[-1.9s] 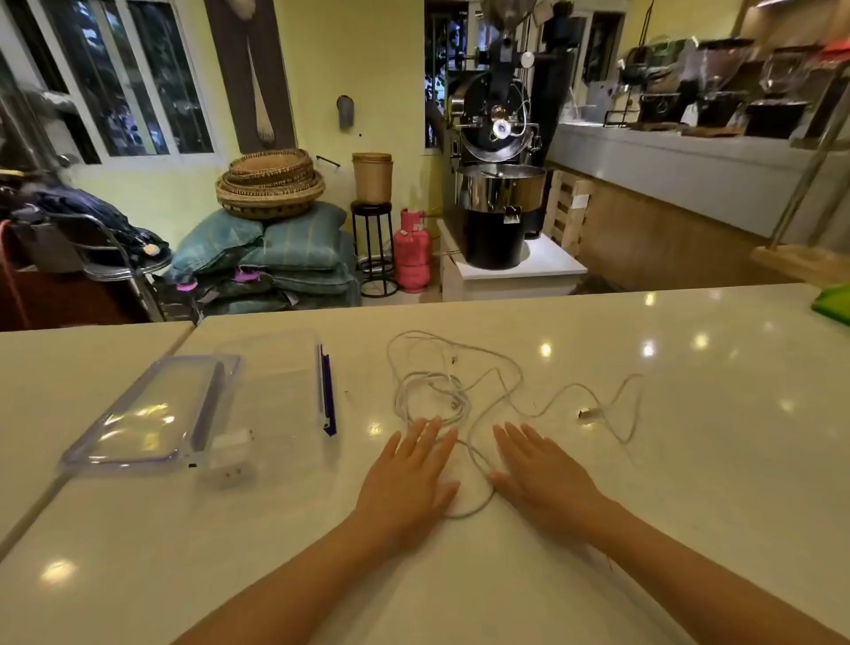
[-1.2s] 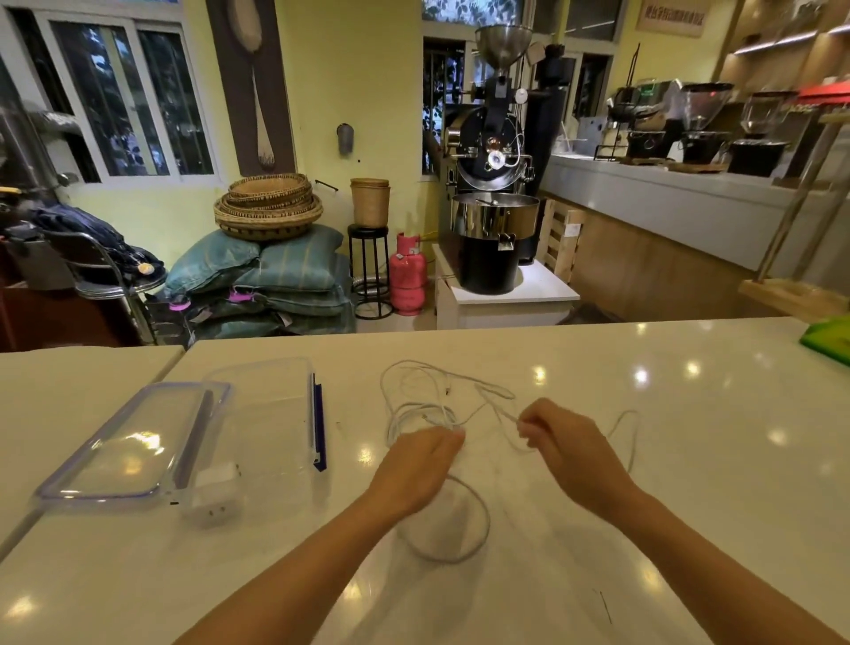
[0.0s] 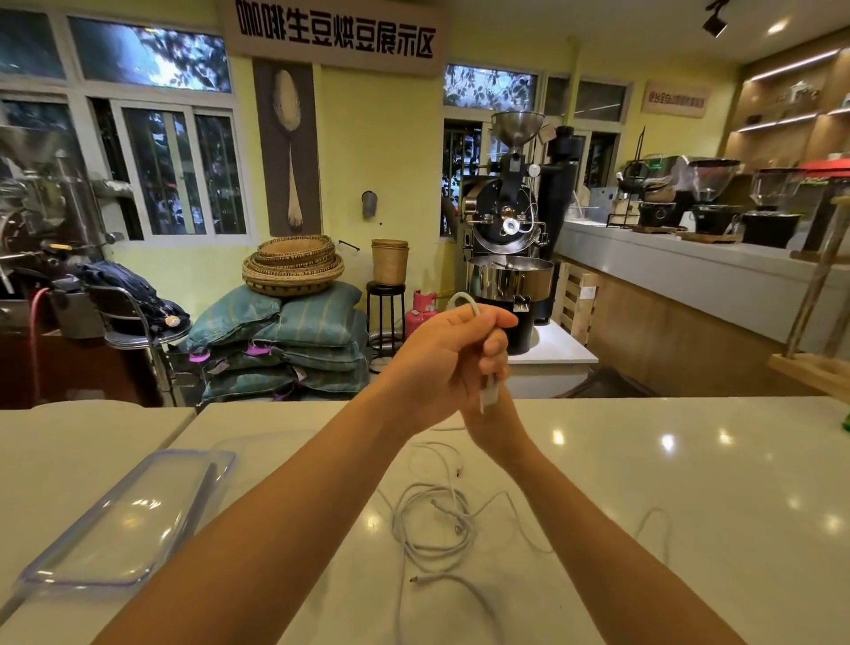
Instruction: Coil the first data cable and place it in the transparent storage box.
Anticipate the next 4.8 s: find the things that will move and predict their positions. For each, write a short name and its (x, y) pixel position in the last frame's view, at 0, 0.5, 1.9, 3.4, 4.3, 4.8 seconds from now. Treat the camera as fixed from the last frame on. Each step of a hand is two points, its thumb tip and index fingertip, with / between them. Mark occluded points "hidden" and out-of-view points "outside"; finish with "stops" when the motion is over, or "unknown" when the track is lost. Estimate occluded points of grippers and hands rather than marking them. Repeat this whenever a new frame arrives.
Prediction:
thick white data cable: (478, 372) (414, 379) (393, 342) (381, 323) (401, 323) (401, 321)
left hand: (493, 316)/(515, 329) (435, 287)/(449, 302) (427, 264)/(433, 290) (409, 268)/(414, 294) (410, 317)/(404, 356) (404, 242)/(410, 275)
right hand: (455, 375)/(446, 383) (423, 403)/(404, 376) (382, 369)/(363, 374) (371, 370)/(350, 374) (422, 280)/(432, 275) (378, 326)/(374, 345)

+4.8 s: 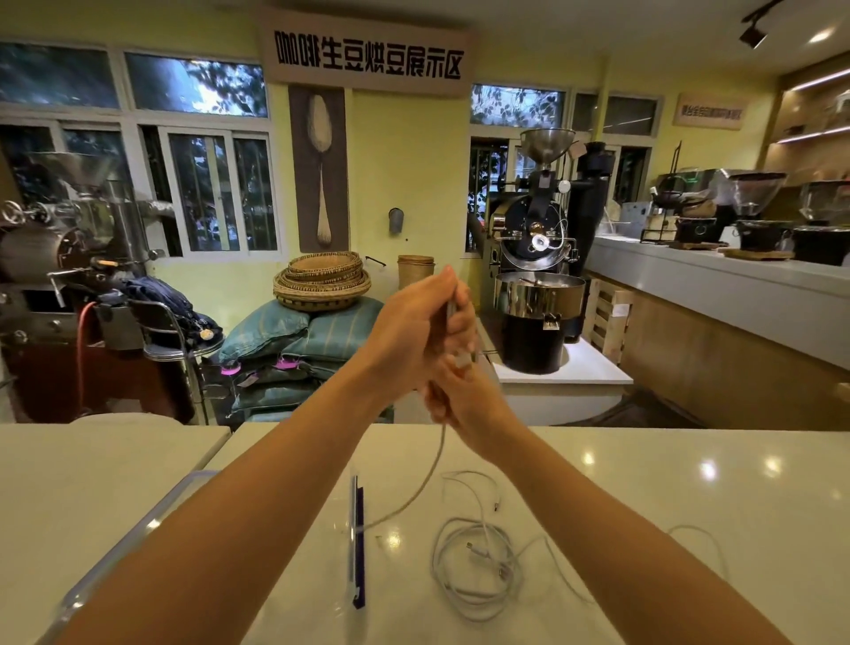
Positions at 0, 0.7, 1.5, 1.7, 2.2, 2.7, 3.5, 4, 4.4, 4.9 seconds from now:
thick white data cable: (452, 352) (414, 338) (459, 356) (444, 352) (431, 364) (428, 369) (475, 410) (488, 411) (453, 387) (443, 366)
left hand: (458, 271)/(467, 308) (436, 320)/(430, 352) (461, 296)/(451, 337) (433, 289)/(430, 328) (414, 326)/(421, 362) (411, 335)/(401, 370) (464, 375)/(451, 410) (475, 375)/(476, 409) (440, 359)/(433, 390) (424, 362)/(424, 365)
right hand: (424, 355)/(421, 376) (451, 341)/(462, 360) (458, 330)/(449, 352) (442, 341)/(427, 355) (443, 352)/(438, 382) (481, 364)/(475, 386) (494, 326)/(488, 357) (488, 340)/(464, 363) (469, 367)/(446, 367) (420, 396)/(421, 401)

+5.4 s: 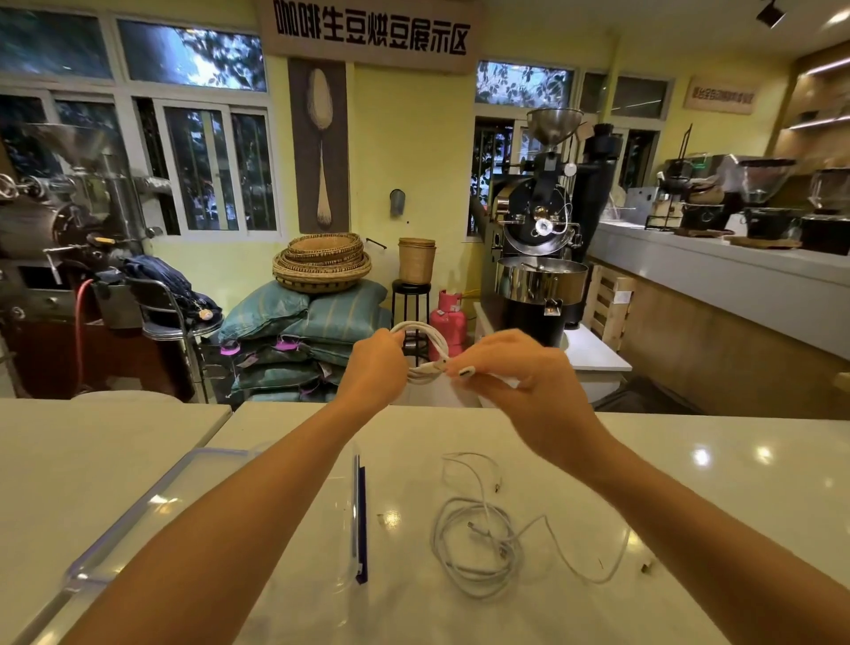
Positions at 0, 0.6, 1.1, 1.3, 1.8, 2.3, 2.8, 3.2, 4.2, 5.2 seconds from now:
thick white data cable: (420, 352) (426, 337) (446, 313) (455, 322) (464, 348) (459, 402) (457, 382) (430, 376) (392, 370) (302, 464)
left hand: (388, 334)/(394, 340) (401, 326)/(411, 348) (425, 318)/(447, 330) (432, 328)/(455, 338) (460, 355)/(472, 373) (472, 379)/(464, 414) (455, 348)/(450, 393) (421, 346)/(424, 391) (410, 374)/(406, 376) (297, 450)/(290, 455)
right hand: (457, 370)/(438, 355) (474, 427)/(449, 406) (472, 347)/(462, 332) (474, 344)/(461, 327) (445, 359)/(445, 356) (455, 412)/(447, 407) (460, 382)/(471, 350) (454, 384)/(453, 384) (405, 366)/(410, 370) (322, 442)/(319, 437)

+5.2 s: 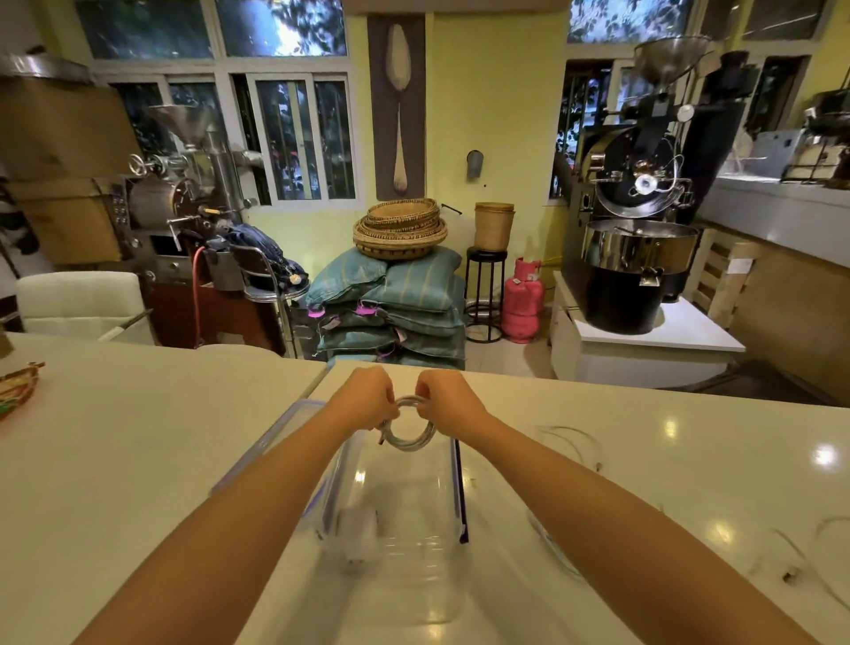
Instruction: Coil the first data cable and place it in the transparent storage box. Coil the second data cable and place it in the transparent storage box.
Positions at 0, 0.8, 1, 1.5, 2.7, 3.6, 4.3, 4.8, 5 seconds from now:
thick white data cable: (408, 423) (395, 450) (392, 452) (404, 453) (404, 453) hidden hidden hidden hidden
thin white USB cable: (699, 513) (699, 513) (699, 513) (699, 513) (623, 414) (685, 360) (705, 322) (778, 313) (714, 310)
left hand: (397, 408)/(390, 413) (381, 438)/(381, 427) (379, 435)/(378, 430) (471, 382)/(466, 392) (607, 305)/(621, 335) (649, 252)/(684, 285) (642, 308)/(665, 346) (720, 285)/(753, 322) (671, 279)/(702, 309)
right hand: (421, 403)/(417, 399) (405, 432)/(405, 424) (404, 432)/(405, 424) (495, 377)/(493, 368) (593, 326)/(601, 339) (571, 356)/(562, 364) (648, 299)/(660, 293) (657, 288)/(655, 288) (600, 347)/(603, 354)

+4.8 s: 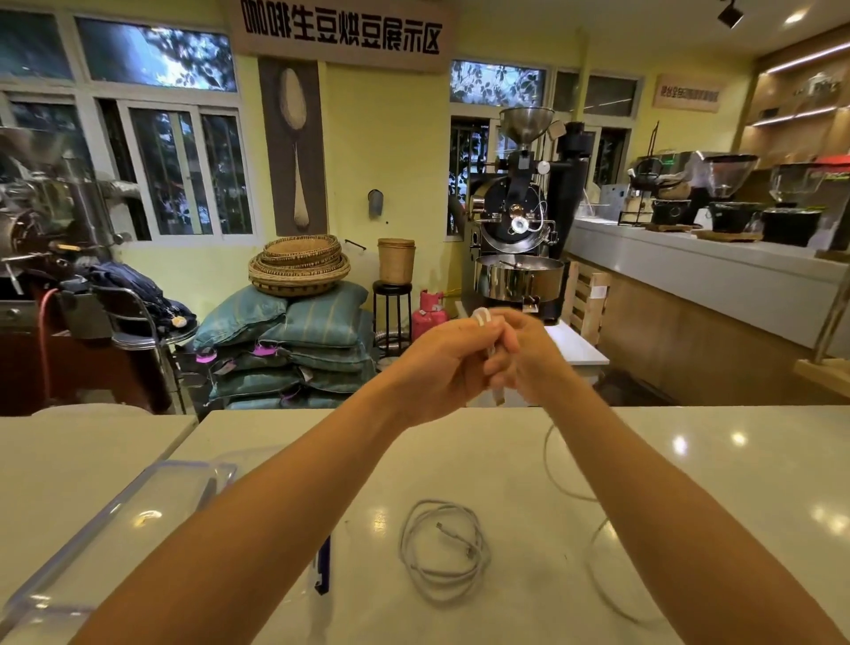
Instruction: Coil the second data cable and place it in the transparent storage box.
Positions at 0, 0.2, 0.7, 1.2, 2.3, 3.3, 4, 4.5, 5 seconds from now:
thin white USB cable: (489, 351) (468, 349) (432, 356) (485, 367) (445, 374) (433, 348) (475, 364) (448, 359) (444, 370)
left hand: (502, 323)/(517, 353) (479, 318)/(496, 343) (455, 338)/(467, 370) (501, 356)/(507, 384) (462, 351)/(468, 385) (453, 316)/(458, 358) (487, 343)/(491, 376) (467, 326)/(472, 360) (472, 359)/(470, 402)
right hand: (477, 324)/(471, 325) (440, 379)/(437, 385) (463, 381)/(470, 389) (476, 310)/(492, 316) (447, 349)/(466, 366) (441, 392)/(431, 409) (488, 325)/(489, 338) (420, 407)/(411, 423) (455, 390)/(459, 406)

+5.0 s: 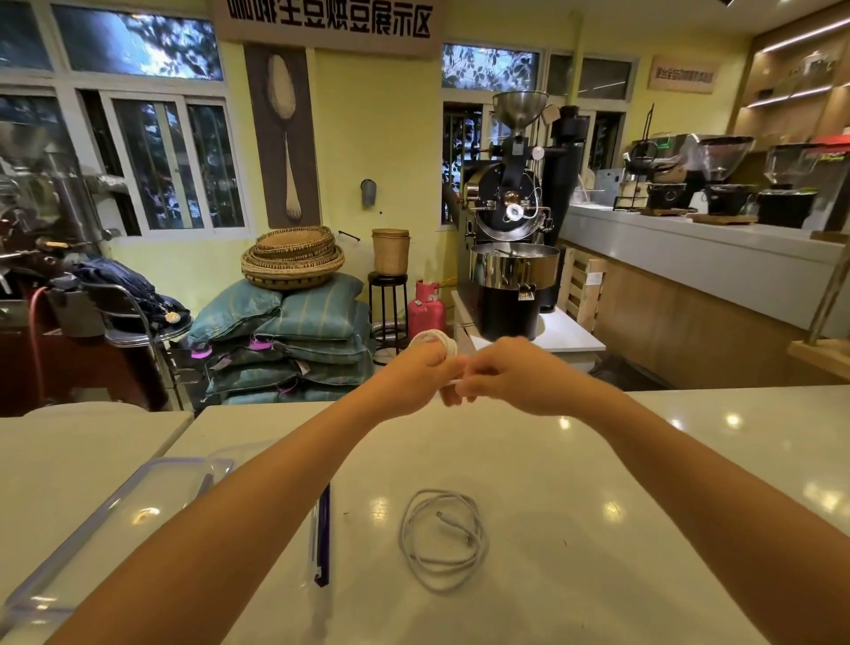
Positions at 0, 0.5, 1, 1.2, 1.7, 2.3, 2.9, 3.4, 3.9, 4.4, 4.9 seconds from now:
thin white USB cable: (438, 359) (455, 394) (469, 383) (464, 387) (461, 377) (456, 375) (442, 380) (376, 367) (309, 402) (268, 459) (292, 500)
left hand: (467, 347)/(466, 391) (479, 403)/(481, 411) (469, 355)/(481, 379) (465, 351)/(462, 384) (450, 342)/(452, 372) (453, 344)/(471, 365) (440, 342)/(450, 367) (371, 338)/(368, 362) (303, 358)/(301, 393) (264, 427)/(266, 457) (272, 482)/(261, 493)
right hand: (450, 380)/(455, 395) (448, 376)/(457, 383) (461, 339)/(483, 375) (468, 349)/(477, 369) (468, 356)/(467, 370) (452, 346)/(443, 357) (441, 342)/(433, 339) (394, 345)/(391, 340) (311, 373)/(306, 370) (265, 431)/(272, 435) (288, 473)/(279, 473)

